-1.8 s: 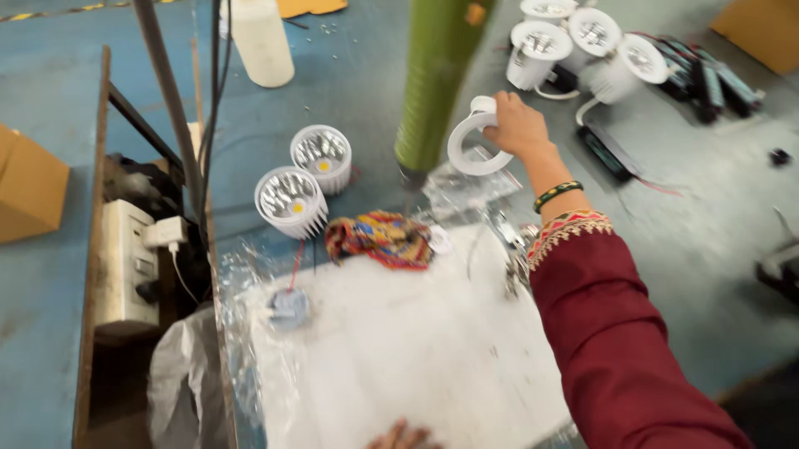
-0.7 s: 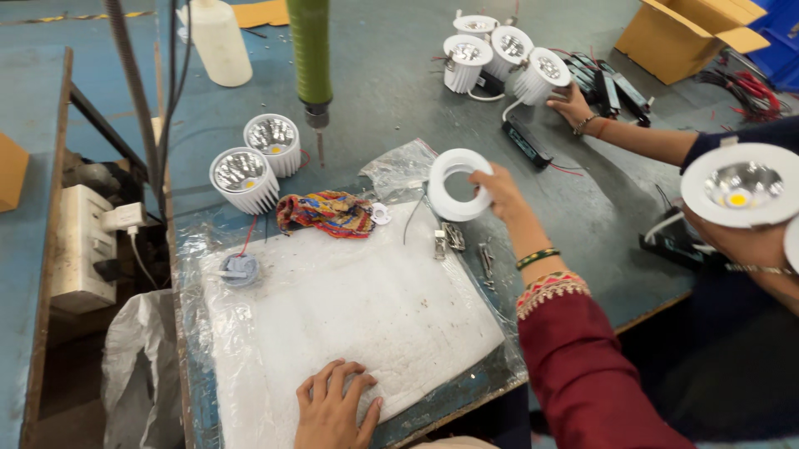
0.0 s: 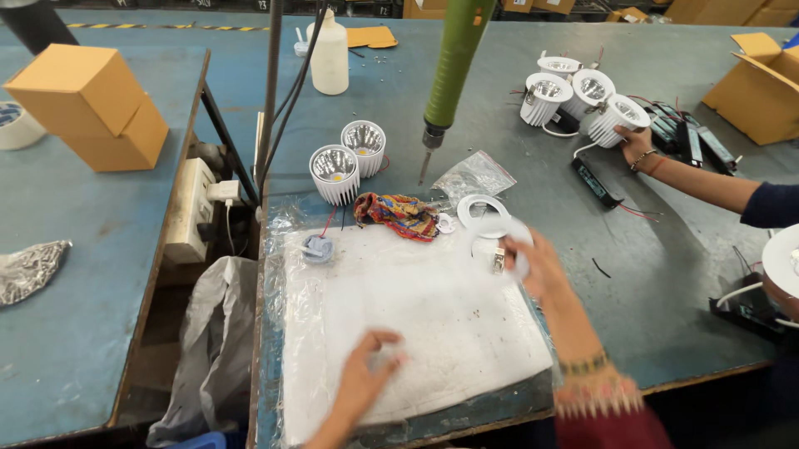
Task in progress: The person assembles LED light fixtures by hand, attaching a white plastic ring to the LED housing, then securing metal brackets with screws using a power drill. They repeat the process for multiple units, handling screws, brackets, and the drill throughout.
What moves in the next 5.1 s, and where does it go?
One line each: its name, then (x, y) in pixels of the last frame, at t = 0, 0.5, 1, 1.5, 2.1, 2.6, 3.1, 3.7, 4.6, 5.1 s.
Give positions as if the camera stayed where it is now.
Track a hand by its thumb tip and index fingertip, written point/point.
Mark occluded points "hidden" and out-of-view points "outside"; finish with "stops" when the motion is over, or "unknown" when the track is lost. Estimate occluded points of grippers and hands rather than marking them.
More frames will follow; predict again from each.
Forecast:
white plastic trim ring: (492, 253) (493, 349) (494, 347) (488, 347) (486, 346) (566, 345) (581, 337) (496, 331) (484, 345) (489, 352)
white finned LED housing: (335, 173) (335, 173) (346, 178) (408, 329) (430, 351) (430, 340) (432, 351) (461, 350) (463, 356) (467, 362)
left hand: (406, 355)/(400, 339) (372, 177)/(308, 117) (369, 168)/(312, 131) (426, 353)/(392, 297) (414, 393)/(408, 317) (445, 377)/(406, 318) (443, 385)/(408, 325) (467, 393)/(442, 319) (475, 394)/(450, 322) (483, 395)/(459, 330)
right hand: (504, 239)/(501, 232) (496, 341)/(514, 314) (469, 378)/(509, 334) (465, 379)/(506, 337) (462, 376)/(490, 318) (626, 356)/(550, 312) (554, 348)/(600, 315) (510, 362)/(494, 298) (469, 370)/(486, 306) (478, 380)/(493, 313)

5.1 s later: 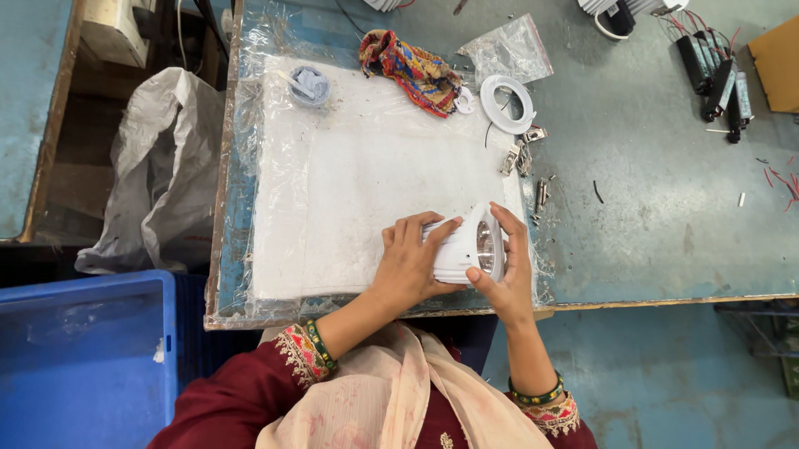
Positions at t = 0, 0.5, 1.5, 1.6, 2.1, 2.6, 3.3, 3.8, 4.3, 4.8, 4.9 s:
white plastic trim ring: (484, 246) (448, 241) (408, 234) (406, 240) (403, 251) (401, 257) (396, 257) (397, 257) (396, 257) (432, 242) (438, 242)
white finned LED housing: (456, 252) (443, 246) (409, 276) (407, 282) (400, 294) (399, 301) (394, 301) (394, 302) (393, 301) (415, 267) (419, 263)
left hand: (459, 284)/(455, 219) (451, 278)/(429, 215) (375, 268)/(391, 212) (376, 275)/(394, 213) (360, 278)/(396, 221) (358, 284)/(395, 225) (352, 285)/(392, 225) (350, 282)/(391, 224) (350, 283)/(390, 226) (437, 285)/(408, 216) (442, 286)/(413, 217)
right hand: (470, 270)/(495, 209) (411, 273)/(466, 204) (407, 324)/(461, 233) (406, 328)/(457, 241) (416, 318)/(450, 259) (427, 301)/(441, 265) (421, 303)/(435, 270) (420, 303)/(433, 269) (416, 304)/(431, 268) (466, 286)/(454, 231) (468, 279)/(455, 228)

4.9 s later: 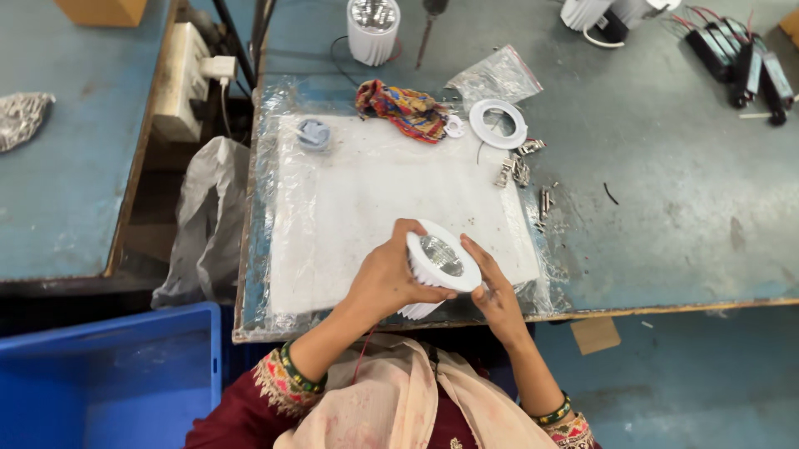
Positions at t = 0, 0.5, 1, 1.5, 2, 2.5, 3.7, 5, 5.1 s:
white plastic trim ring: (443, 256) (463, 267) (472, 288) (476, 288) (477, 284) (475, 287) (466, 282) stops
white finned LED housing: (427, 277) (438, 277) (443, 291) (447, 291) (451, 289) (450, 291) (434, 288) stops
metal spring clip bracket: (504, 173) (504, 173) (504, 173) (504, 173) (504, 173) (504, 173) (504, 173) (461, 280) (464, 282)
left hand: (449, 297)/(417, 234) (460, 308)/(455, 245) (472, 326)/(459, 244) (479, 327)/(461, 248) (474, 326)/(466, 254) (475, 331)/(465, 254) (486, 200)/(477, 185) (453, 296)/(453, 274) (455, 296)/(455, 274)
right hand: (473, 288)/(464, 243) (473, 304)/(473, 233) (483, 335)/(478, 248) (486, 336)/(482, 250) (476, 311)/(476, 238) (475, 309)/(474, 242) (465, 301)/(461, 240) (483, 319)/(462, 233) (485, 316)/(463, 234)

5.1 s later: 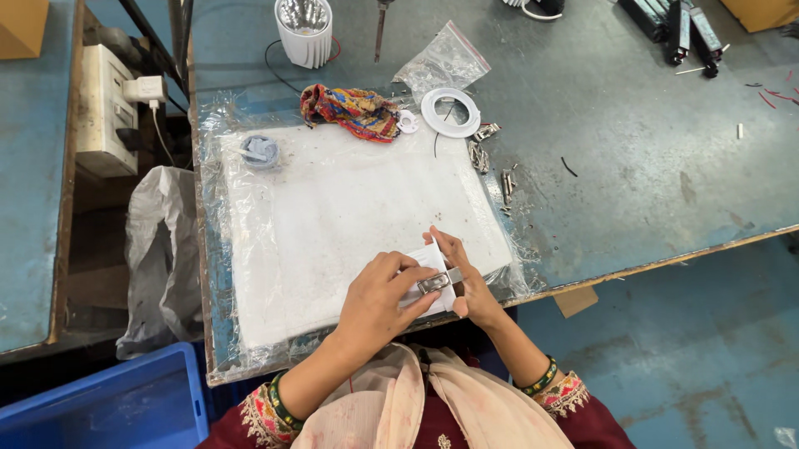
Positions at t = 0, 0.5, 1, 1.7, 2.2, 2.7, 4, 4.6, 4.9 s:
white plastic trim ring: (442, 273) (443, 271) (445, 271) (448, 275) (443, 278) (443, 279) (455, 275) (457, 273) (460, 280)
white finned LED housing: (413, 284) (416, 279) (419, 278) (420, 280) (416, 280) (416, 282) (428, 281) stops
left hand: (433, 295)/(429, 273) (439, 295)/(439, 272) (441, 292)/(436, 278) (443, 289)/(437, 274) (433, 292)/(428, 276) (433, 292)/(426, 275) (448, 289)/(441, 270) (451, 287)/(442, 270) (455, 287)/(440, 268)
right hand: (465, 311)/(433, 229) (470, 312)/(435, 229) (473, 310)/(436, 230) (496, 252)/(465, 220) (529, 213)/(530, 208) (505, 222)/(513, 218) (510, 214)/(516, 209) (487, 267)/(487, 259) (461, 280)/(451, 268)

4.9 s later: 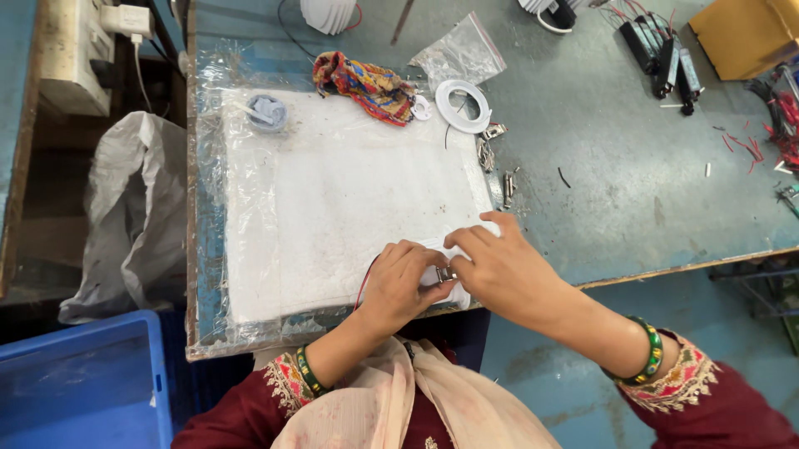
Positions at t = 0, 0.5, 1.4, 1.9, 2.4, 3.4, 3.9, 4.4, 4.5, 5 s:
green electric screwdriver: hidden hidden hidden hidden outside (676, 140) (661, 151) (644, 169) (640, 173) (635, 169)
right hand: (461, 274)/(452, 262) (468, 276)/(467, 271) (473, 280)/(462, 269) (480, 256)/(478, 234) outside (633, 151)/(647, 112) (612, 160)/(636, 124) (570, 177)/(609, 138) (560, 179)/(604, 135) (547, 185)/(591, 142)

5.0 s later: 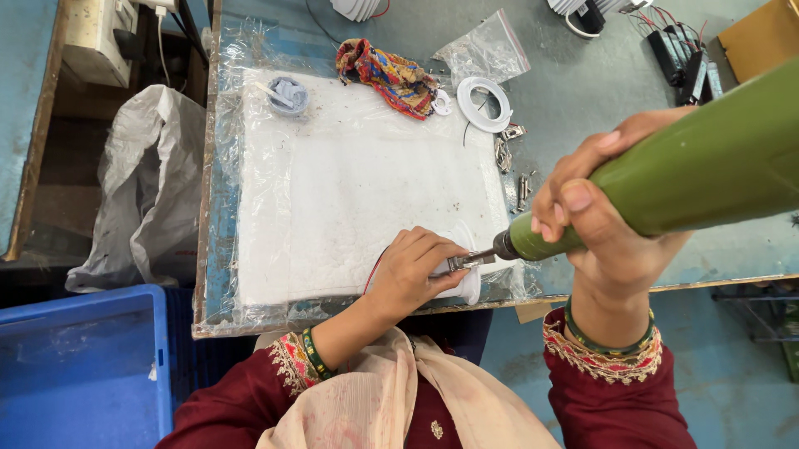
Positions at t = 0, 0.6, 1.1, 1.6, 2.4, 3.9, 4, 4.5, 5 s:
white plastic trim ring: (469, 263) (469, 265) (465, 266) (465, 267) (470, 266) (430, 238) (436, 254) (431, 253) (431, 273)
white finned LED housing: (442, 266) (441, 267) (438, 268) (438, 269) (443, 269) (395, 248) (400, 258) (398, 250) (405, 268)
green electric screwdriver: (668, 177) (689, 163) (688, 129) (678, 158) (656, 199) outside hidden hidden hidden
left hand: (463, 272)/(462, 252) (460, 275)/(460, 253) (455, 271)/(456, 252) (457, 274)/(458, 255) (465, 276)/(465, 258) (372, 213)/(407, 242) (383, 222)/(411, 252) (376, 239)/(362, 211) (386, 293)/(406, 229)
right hand: (575, 187)/(624, 147) (567, 192)/(601, 148) (749, 194)/(582, 167) outside/(595, 183) (796, 254)/(598, 197) (452, 331)/(471, 209) (437, 332)/(443, 219) (411, 291)/(427, 207) (415, 309)/(432, 223)

